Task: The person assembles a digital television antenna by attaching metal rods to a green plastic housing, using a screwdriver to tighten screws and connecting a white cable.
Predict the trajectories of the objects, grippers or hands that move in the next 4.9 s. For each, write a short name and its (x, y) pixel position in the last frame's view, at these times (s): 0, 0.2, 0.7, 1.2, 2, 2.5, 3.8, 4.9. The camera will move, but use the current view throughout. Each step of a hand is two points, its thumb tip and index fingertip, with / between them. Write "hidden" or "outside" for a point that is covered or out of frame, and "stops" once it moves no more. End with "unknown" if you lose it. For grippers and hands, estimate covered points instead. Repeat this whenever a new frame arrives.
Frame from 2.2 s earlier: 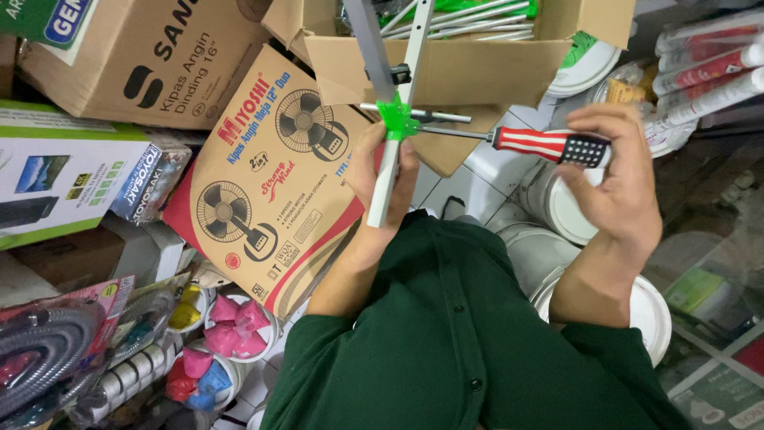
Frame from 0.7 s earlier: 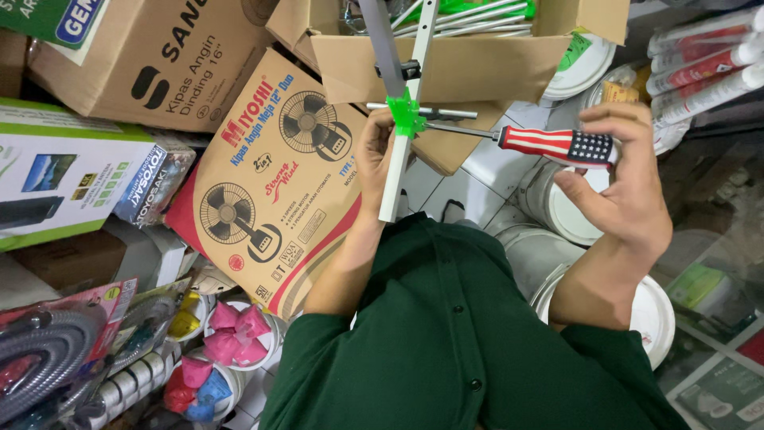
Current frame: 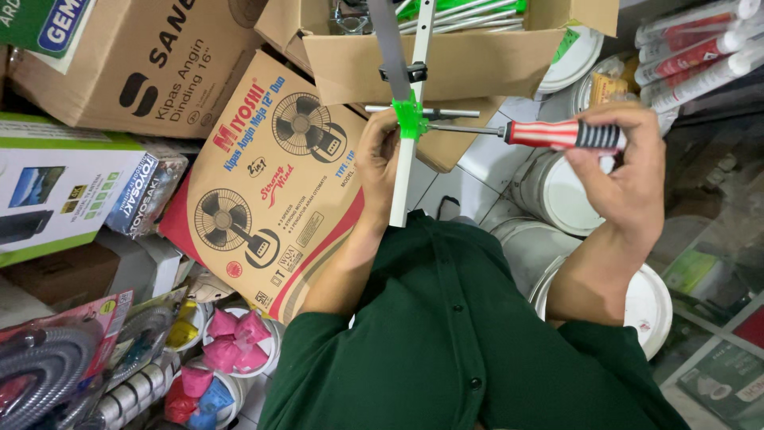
aluminium antenna frame with green joint: (409, 116) (406, 117) (404, 118) (408, 118) (377, 93) (303, 72) (240, 66) (257, 46)
American flag screwdriver: (540, 135) (537, 136) (531, 144) (531, 147) (556, 143) (419, 106) (419, 129) (419, 129)
left hand: (409, 131)/(410, 116) (409, 133)/(406, 117) (409, 134)/(404, 119) (413, 136)/(408, 121) (403, 115)/(387, 102) (322, 86)/(313, 69) (255, 72)/(238, 57) (277, 65)/(255, 30)
right hand: (567, 147)/(596, 119) (567, 172)/(598, 132) (550, 164)/(576, 135) (563, 153)/(569, 133) (603, 152)/(608, 134) (436, 125)/(435, 91) (463, 13)/(466, 6) outside

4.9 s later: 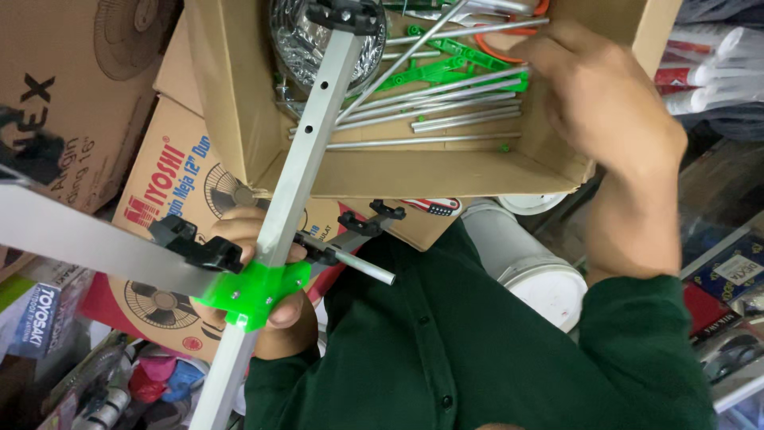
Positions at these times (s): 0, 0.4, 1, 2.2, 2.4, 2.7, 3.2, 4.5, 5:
aluminium antenna frame with green joint: (253, 290) (265, 275) (276, 277) (281, 282) (264, 266) (262, 262) (260, 264) (243, 273) (258, 273)
wrapped black cable coil: (326, 42) (326, 42) (326, 42) (326, 42) (326, 42) (330, 58) (339, 86) (481, 131) (481, 131)
green plastic strip bracket: (427, 73) (427, 73) (427, 73) (439, 69) (396, 79) hidden hidden hidden hidden
left hand: (293, 316)/(238, 252) (308, 296)/(263, 233) (320, 278)/(298, 232) (339, 283)/(289, 230) (311, 279)/(263, 225) (302, 287)/(250, 233) (301, 282)/(253, 226) (283, 300)/(230, 238) (294, 300)/(248, 241)
right hand: (551, 83)/(518, 51) (482, 103)/(465, 65) (494, 71)/(494, 62) (467, 105)/(466, 84) (420, 97)/(390, 49) unknown

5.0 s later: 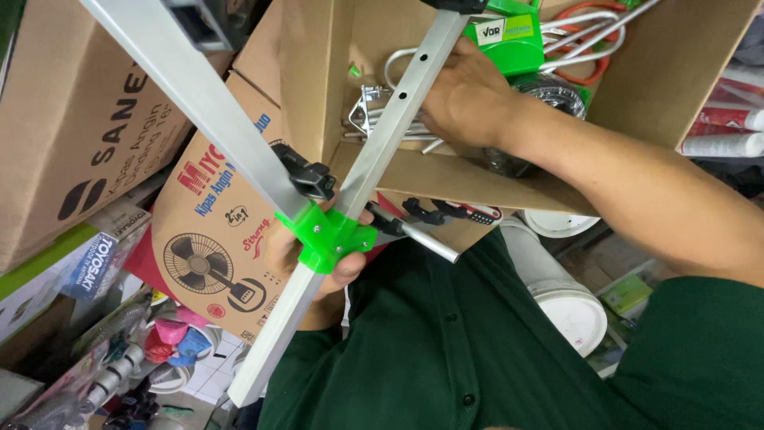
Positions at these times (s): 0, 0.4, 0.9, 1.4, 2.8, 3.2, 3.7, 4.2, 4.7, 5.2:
aluminium antenna frame with green joint: (326, 234) (332, 236) (335, 235) (333, 229) (445, 233) (591, 369) outside (543, 399) (486, 309) (472, 307)
green antenna housing with metal loops: (507, 42) (561, 16) (540, 17) (523, 7) (540, 128) hidden hidden hidden hidden hidden
small metal screw: hidden hidden hidden hidden (556, 213) (614, 316) hidden hidden hidden hidden
left hand: (357, 263)/(318, 204) (366, 261)/(325, 207) (371, 253)/(328, 206) (368, 251)/(332, 197) (462, 258)/(420, 242) (552, 354)/(566, 402) outside (506, 389)/(538, 409) (492, 320)/(485, 297) (492, 307)/(496, 300)
right hand: (419, 104)/(400, 82) (449, 56)/(446, 23) (451, 48)/(436, 37) (445, 52)/(424, 32) (569, 209)/(581, 222) (636, 315)/(647, 312) outside (633, 407)/(637, 407) (564, 347)/(566, 343) (543, 330)/(547, 325)

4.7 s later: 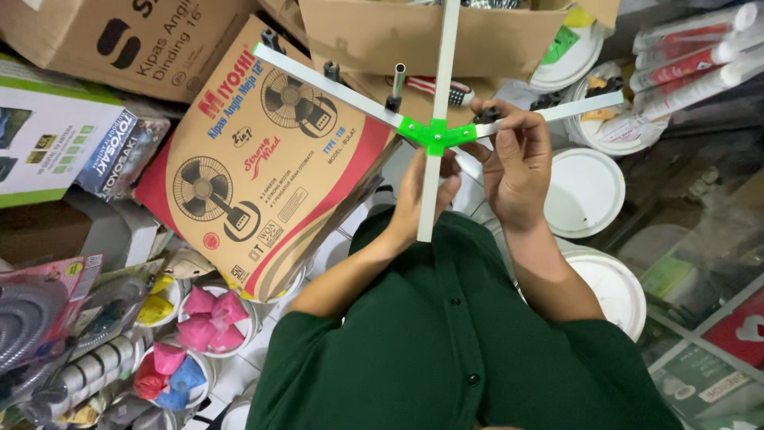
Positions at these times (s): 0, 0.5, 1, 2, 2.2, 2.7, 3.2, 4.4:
aluminium antenna frame with green joint: (437, 135) (426, 141) (422, 135) (424, 138) (425, 138) (424, 139) (423, 143) (423, 146)
small metal screw: hidden hidden (476, 174) (448, 136) (447, 137) (446, 137) stops
left hand: (453, 179)/(444, 156) (446, 147)/(454, 153) (442, 144)/(446, 153) (446, 146)/(447, 146) (445, 145)/(446, 147) (445, 145)/(445, 150) (443, 147)/(446, 151) (442, 151)/(443, 152)
right hand: (502, 134)/(503, 128) (487, 138)/(490, 132) (484, 169)/(489, 165) (452, 136)/(458, 132) (452, 139)/(456, 135) (455, 142)/(456, 134) (457, 148)/(452, 136) (451, 152)/(458, 140)

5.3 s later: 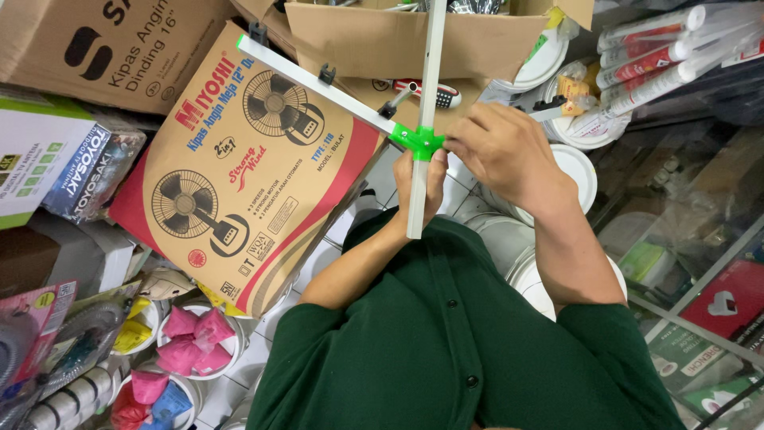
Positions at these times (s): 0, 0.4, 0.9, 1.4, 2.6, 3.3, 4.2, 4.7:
aluminium antenna frame with green joint: (423, 142) (422, 141) (421, 138) (420, 137) (463, 135) (470, 115) (498, 108) (494, 106)
left hand: (441, 152)/(443, 153) (440, 150)/(444, 150) (439, 147)/(443, 147) (438, 146)/(442, 147) (468, 153)/(474, 125) (484, 129)/(491, 101) (510, 119)/(513, 94) (508, 115)/(513, 89)
right hand: (449, 148)/(457, 135) (460, 154)/(460, 133) (466, 151)/(459, 131) (462, 157)/(462, 134) (502, 130)/(514, 124) (510, 115)/(514, 98) (552, 101)/(557, 84) (538, 119)/(551, 89)

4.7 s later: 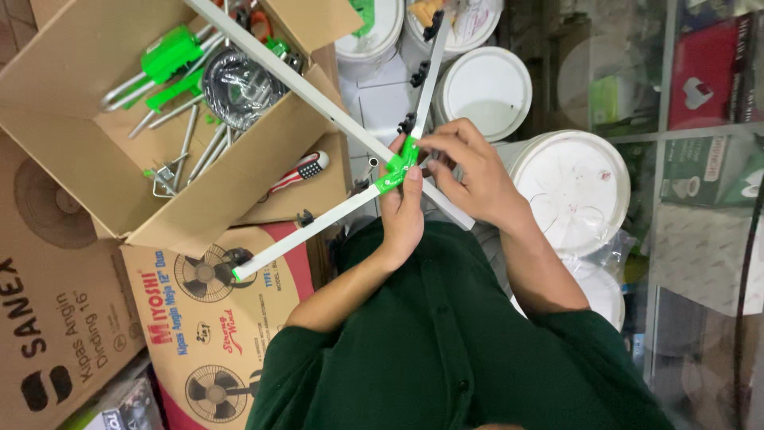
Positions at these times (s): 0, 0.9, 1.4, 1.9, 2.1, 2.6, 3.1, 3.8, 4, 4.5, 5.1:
aluminium antenna frame with green joint: (399, 167) (390, 170) (391, 172) (390, 174) (386, 177) (389, 177) (390, 179) (372, 191) (374, 190) (335, 198) (251, 242)
American flag screwdriver: (292, 176) (292, 176) (292, 176) (292, 176) (292, 176) (292, 176) (292, 176) (292, 176) (292, 176) (305, 184) (319, 194)
left hand: (414, 168)/(402, 138) (404, 174)/(395, 148) (409, 172)/(399, 147) (401, 175)/(397, 144) (398, 176)/(394, 146) (402, 177)/(397, 150) (402, 180)/(398, 150) (379, 246)/(376, 232) (373, 230)/(372, 210) (339, 209)/(322, 200) (267, 244)/(230, 244)
right hand: (437, 164)/(424, 140) (406, 160)/(404, 151) (405, 156)/(420, 151) (433, 160)/(429, 147) (421, 165)/(412, 155) (410, 164)/(416, 156) (430, 157)/(432, 159) (397, 170)/(383, 159) (393, 172)/(376, 163) (379, 178)/(362, 160) (348, 195)/(337, 171)

